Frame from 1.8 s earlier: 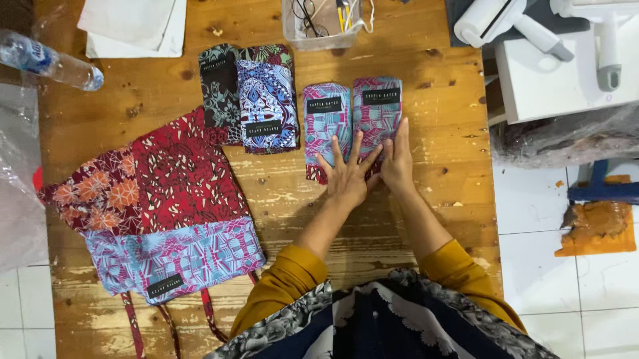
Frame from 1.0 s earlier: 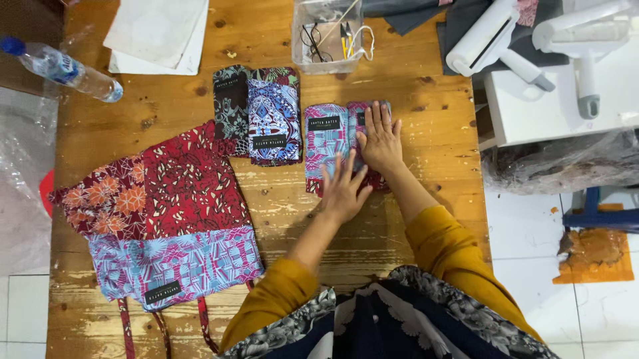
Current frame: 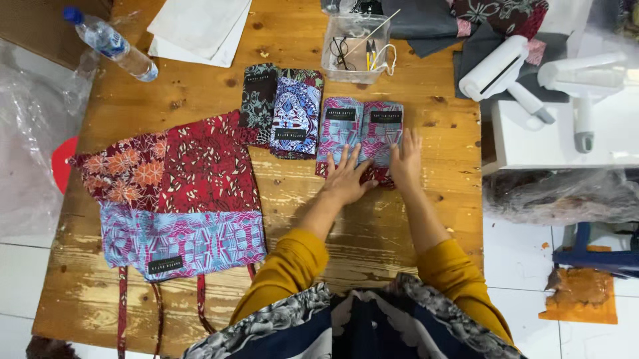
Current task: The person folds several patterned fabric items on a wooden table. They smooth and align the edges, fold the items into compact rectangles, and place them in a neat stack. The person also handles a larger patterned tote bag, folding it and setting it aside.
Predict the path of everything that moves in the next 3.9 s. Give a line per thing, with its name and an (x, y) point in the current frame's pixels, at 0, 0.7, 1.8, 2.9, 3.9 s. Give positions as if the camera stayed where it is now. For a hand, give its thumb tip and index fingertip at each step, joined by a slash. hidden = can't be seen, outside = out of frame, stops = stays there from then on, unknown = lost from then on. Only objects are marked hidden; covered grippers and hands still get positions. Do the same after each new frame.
folded blue, pink and red patterned bag: (380, 142) (378, 141) (433, 129) (391, 190) (379, 189)
folded blue, pink and red patterned bag: (338, 136) (339, 136) (355, 132) stops
left hand: (376, 183)/(370, 160) (333, 160)/(316, 145) (358, 188)/(359, 153) (382, 212)/(378, 181) (377, 217)/(370, 191)
right hand: (394, 144)/(409, 127) (382, 145)/(393, 145) (431, 140)/(438, 127) (398, 172)/(400, 158) (394, 158)/(377, 151)

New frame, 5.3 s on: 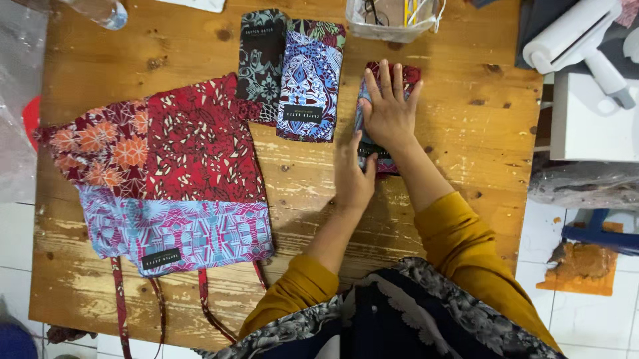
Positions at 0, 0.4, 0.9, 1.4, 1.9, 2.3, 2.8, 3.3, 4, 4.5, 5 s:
folded blue, pink and red patterned bag: (385, 116) (387, 117) (386, 138) stops
red, orange and blue patchwork tote bag: (165, 179) (165, 179) (165, 179) (165, 179) (168, 196) (214, 239) (235, 248) (260, 251) (214, 293) outside outside
left hand: (373, 155)/(356, 132) (368, 152)/(355, 129) (357, 174)/(340, 150) (250, 272)/(247, 260) (188, 243)/(211, 239) (157, 264)/(165, 255) (161, 272)/(144, 253) (191, 214)/(165, 195) (271, 252)/(279, 235) outside outside
right hand: (362, 100)/(370, 69) (362, 105)/(377, 73) (417, 136)/(427, 110) (315, 235)/(307, 216) (252, 233)/(253, 220) (356, 298)/(351, 270) (353, 276)/(383, 258) (368, 233)/(397, 224) (300, 288)/(311, 271) outside outside

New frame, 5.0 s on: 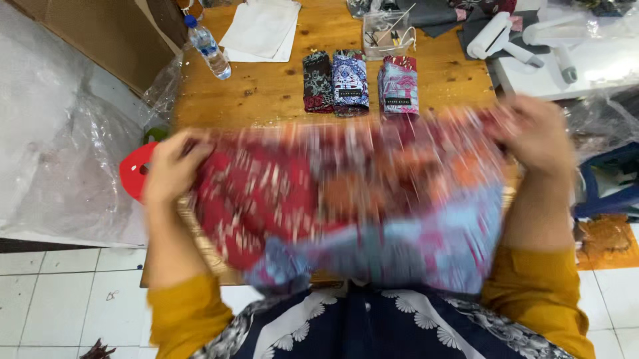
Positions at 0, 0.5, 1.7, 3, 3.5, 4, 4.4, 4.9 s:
red, orange and blue patchwork tote bag: (349, 194) (322, 136) (324, 161) (343, 193) (331, 172) (330, 179) (339, 179) (333, 168)
left hand: (207, 148)/(205, 137) (289, 220)/(280, 200) (300, 255)/(301, 240) (199, 152)/(211, 155) (258, 202)/(255, 204) (257, 200)/(250, 195) (267, 177)/(261, 175) (261, 162)/(257, 161)
right hand: (480, 131)/(490, 117) (385, 195)/(392, 172) (394, 254)/(387, 242) (450, 101)/(431, 119) (410, 161)/(422, 156) (410, 163)/(417, 155) (412, 154)/(415, 149) (408, 135)/(410, 133)

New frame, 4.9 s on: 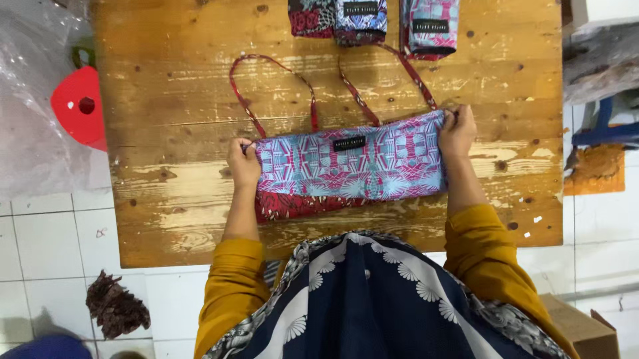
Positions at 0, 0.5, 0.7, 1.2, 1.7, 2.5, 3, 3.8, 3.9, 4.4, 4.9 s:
red, orange and blue patchwork tote bag: (349, 168) (349, 170) (350, 170) (349, 187) (293, 214) (365, 197) (368, 187) (363, 186) (360, 178) (372, 191) (383, 175)
left hand: (252, 144)/(247, 144) (253, 151)/(239, 139) (302, 159)/(298, 156) (341, 175)/(347, 164) (206, 155)/(217, 124) (270, 198)/(251, 173) (276, 166)/(272, 160) (316, 142)/(310, 138) (329, 159)/(321, 136) (343, 195)/(340, 188) (334, 217)/(345, 199)
right hand: (448, 113)/(450, 112) (441, 124)/(454, 110) (435, 129)/(444, 122) (461, 176)/(452, 164) (430, 206)/(396, 182) (467, 198)/(487, 182) (487, 156)/(490, 153) (453, 88)/(466, 74) (455, 82)/(480, 65) (493, 88)/(497, 69) (378, 186)/(378, 172)

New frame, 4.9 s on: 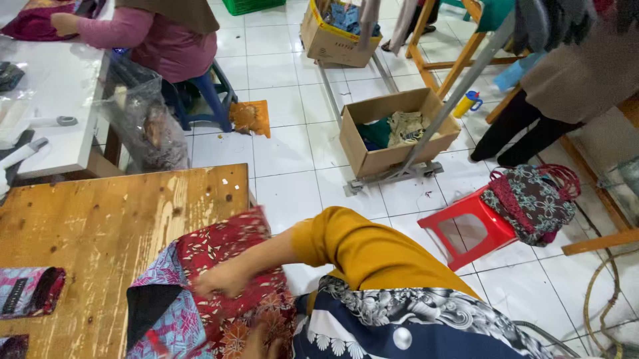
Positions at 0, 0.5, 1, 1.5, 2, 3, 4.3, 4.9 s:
red, orange and blue patchwork tote bag: (215, 289) (205, 301) (207, 317) (207, 326) (224, 311) (191, 301) (189, 327) (183, 328)
left hand: (247, 347)/(233, 330) (194, 352)/(182, 342) outside outside outside outside outside outside
right hand: (223, 296)/(209, 295) (236, 288)/(219, 272) (244, 293)/(227, 279) (174, 255)/(152, 229) (205, 268)/(189, 249) (268, 210)/(266, 193) (175, 223)/(175, 222) (164, 224)/(166, 220)

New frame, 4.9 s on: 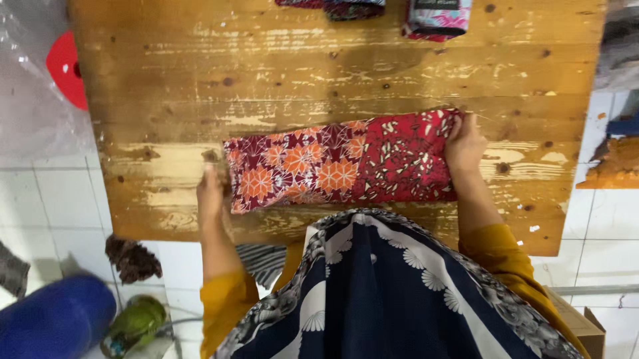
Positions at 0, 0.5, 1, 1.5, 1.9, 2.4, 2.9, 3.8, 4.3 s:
red, orange and blue patchwork tote bag: (341, 162) (343, 169) (335, 165) (346, 162) (348, 170) (352, 165) (349, 169) stops
left hand: (211, 169)/(224, 175) (250, 201)/(238, 195) (296, 179)/(288, 157) (302, 174)/(290, 154) (265, 155)/(247, 128) (271, 160)/(258, 138) (268, 163)/(253, 139) (258, 158)/(257, 154) (253, 167)/(252, 161)
right hand: (456, 117)/(461, 117) (459, 119)/(466, 122) (429, 118)/(439, 108) (420, 145)/(436, 122) (459, 154)/(484, 139) (451, 156)/(453, 153) (423, 161)/(437, 136) (441, 124)/(444, 105) (436, 122)/(446, 109)

